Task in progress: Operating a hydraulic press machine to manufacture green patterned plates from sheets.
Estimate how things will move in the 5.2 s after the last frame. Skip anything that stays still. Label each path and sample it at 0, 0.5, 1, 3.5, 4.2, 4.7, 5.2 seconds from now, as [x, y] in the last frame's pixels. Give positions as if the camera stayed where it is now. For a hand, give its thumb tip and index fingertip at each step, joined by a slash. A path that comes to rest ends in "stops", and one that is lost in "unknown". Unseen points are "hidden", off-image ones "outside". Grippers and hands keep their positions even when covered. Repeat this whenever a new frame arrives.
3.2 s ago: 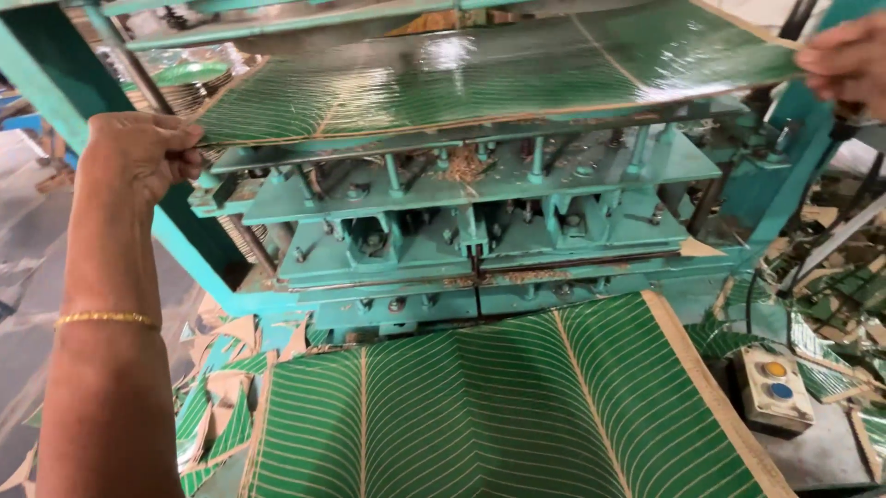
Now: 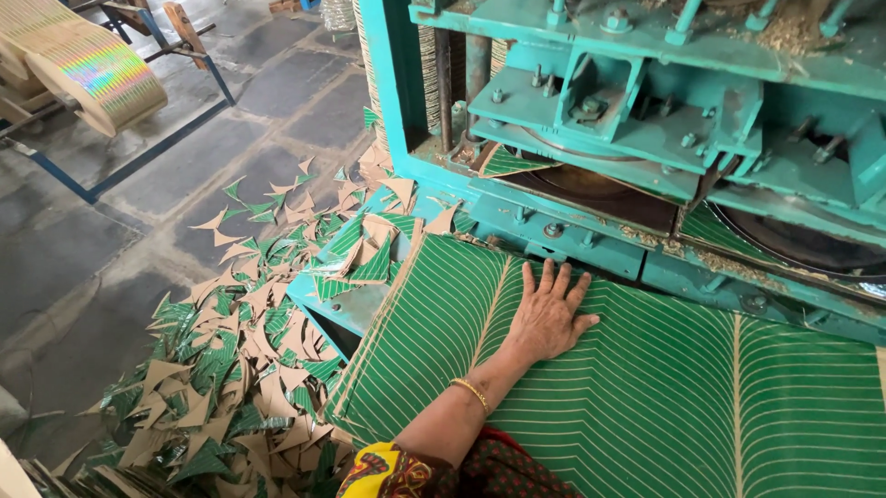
green leaf-patterned sheet: [602, 387] [602, 387] [602, 387] [632, 433] [659, 376] [646, 345] [691, 268]
left hand: [599, 318]/[586, 272] [602, 316]/[589, 272] [691, 305]/[704, 257] [411, 317]/[391, 305] [419, 266]/[409, 245] [409, 335]/[412, 314] [454, 209]/[459, 197]

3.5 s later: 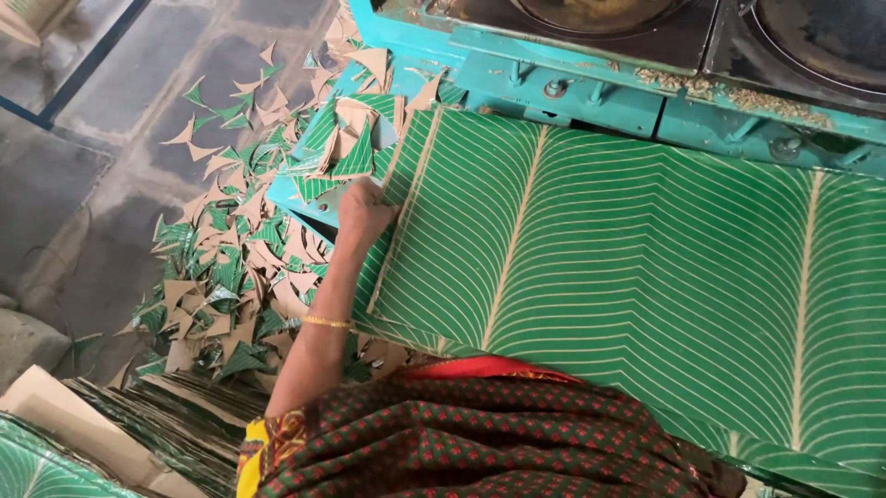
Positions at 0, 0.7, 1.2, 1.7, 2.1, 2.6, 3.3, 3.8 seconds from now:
green leaf-patterned sheet: [640, 284] [672, 224] [657, 193] [714, 91] [700, 76] [696, 72] [699, 64] [688, 58]
left hand: [400, 209]/[376, 201] [387, 150]/[370, 126] [397, 229]/[397, 206] [419, 71]/[423, 55] [439, 47]/[435, 28] [440, 40]/[436, 22] [449, 38]/[447, 27] [427, 61]/[396, 32]

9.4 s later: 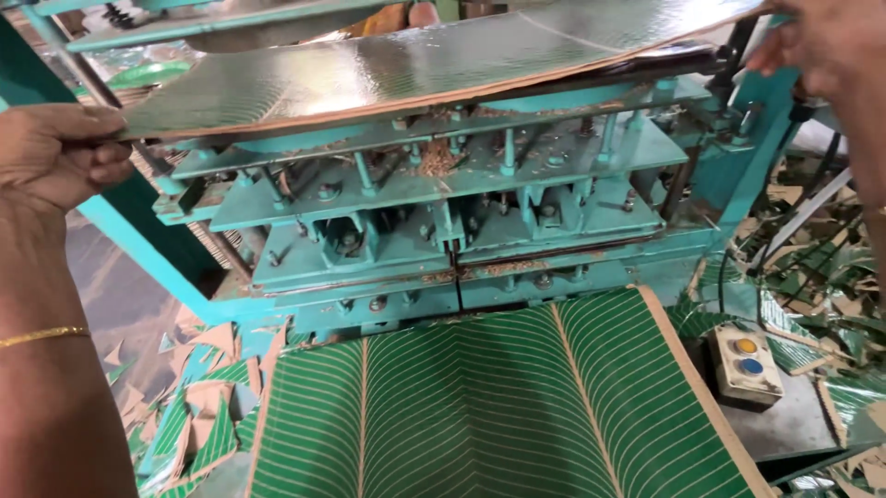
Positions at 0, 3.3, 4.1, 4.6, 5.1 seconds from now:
left hand: [99, 110]/[106, 119] [408, 364]/[382, 334] [412, 365]/[386, 336] [541, 255]/[528, 202] [587, 245]/[553, 198]
right hand: outside/[762, 1] [721, 367]/[742, 355] [723, 368]/[759, 350] [711, 435]/[732, 437] [701, 455]/[721, 452]

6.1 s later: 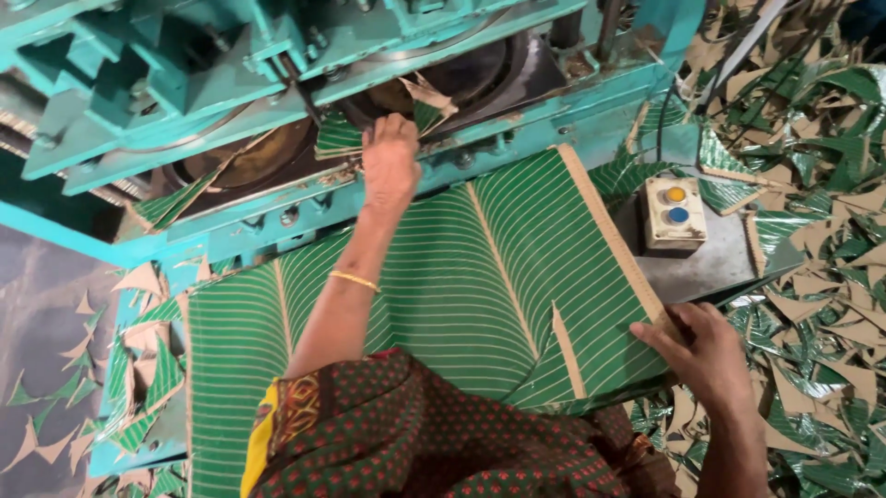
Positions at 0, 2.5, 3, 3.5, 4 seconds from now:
green leaf-patterned sheet: [408, 304] [434, 305] [399, 244] [386, 182] [379, 156]
left hand: [406, 155]/[410, 137] [163, 441]/[133, 432] [208, 425]/[197, 419] [144, 308]/[142, 294] [168, 239]/[165, 232]
right hand: [635, 329]/[661, 325] [740, 273]/[743, 287] [688, 299]/[703, 311] [654, 160]/[659, 169] [603, 98]/[608, 91]

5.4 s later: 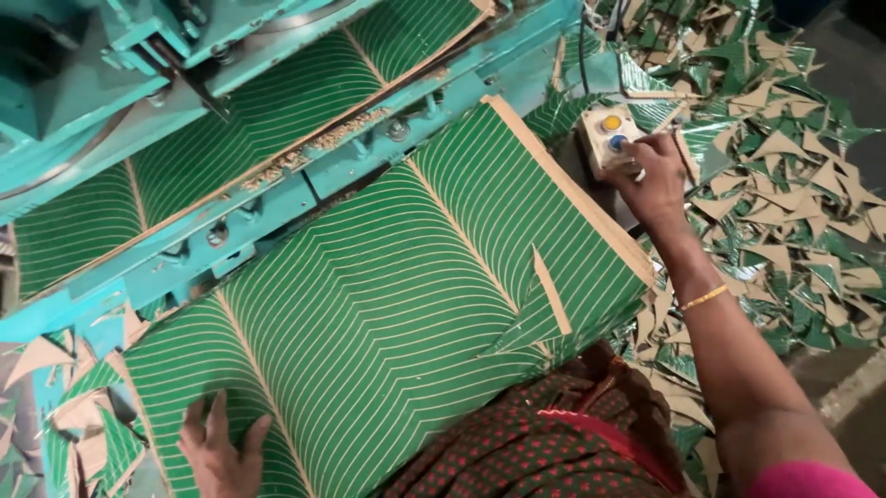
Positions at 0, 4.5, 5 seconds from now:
green leaf-patterned sheet: [374, 325] hidden [278, 131]
left hand: [268, 420]/[221, 395] [20, 435]/outside outside

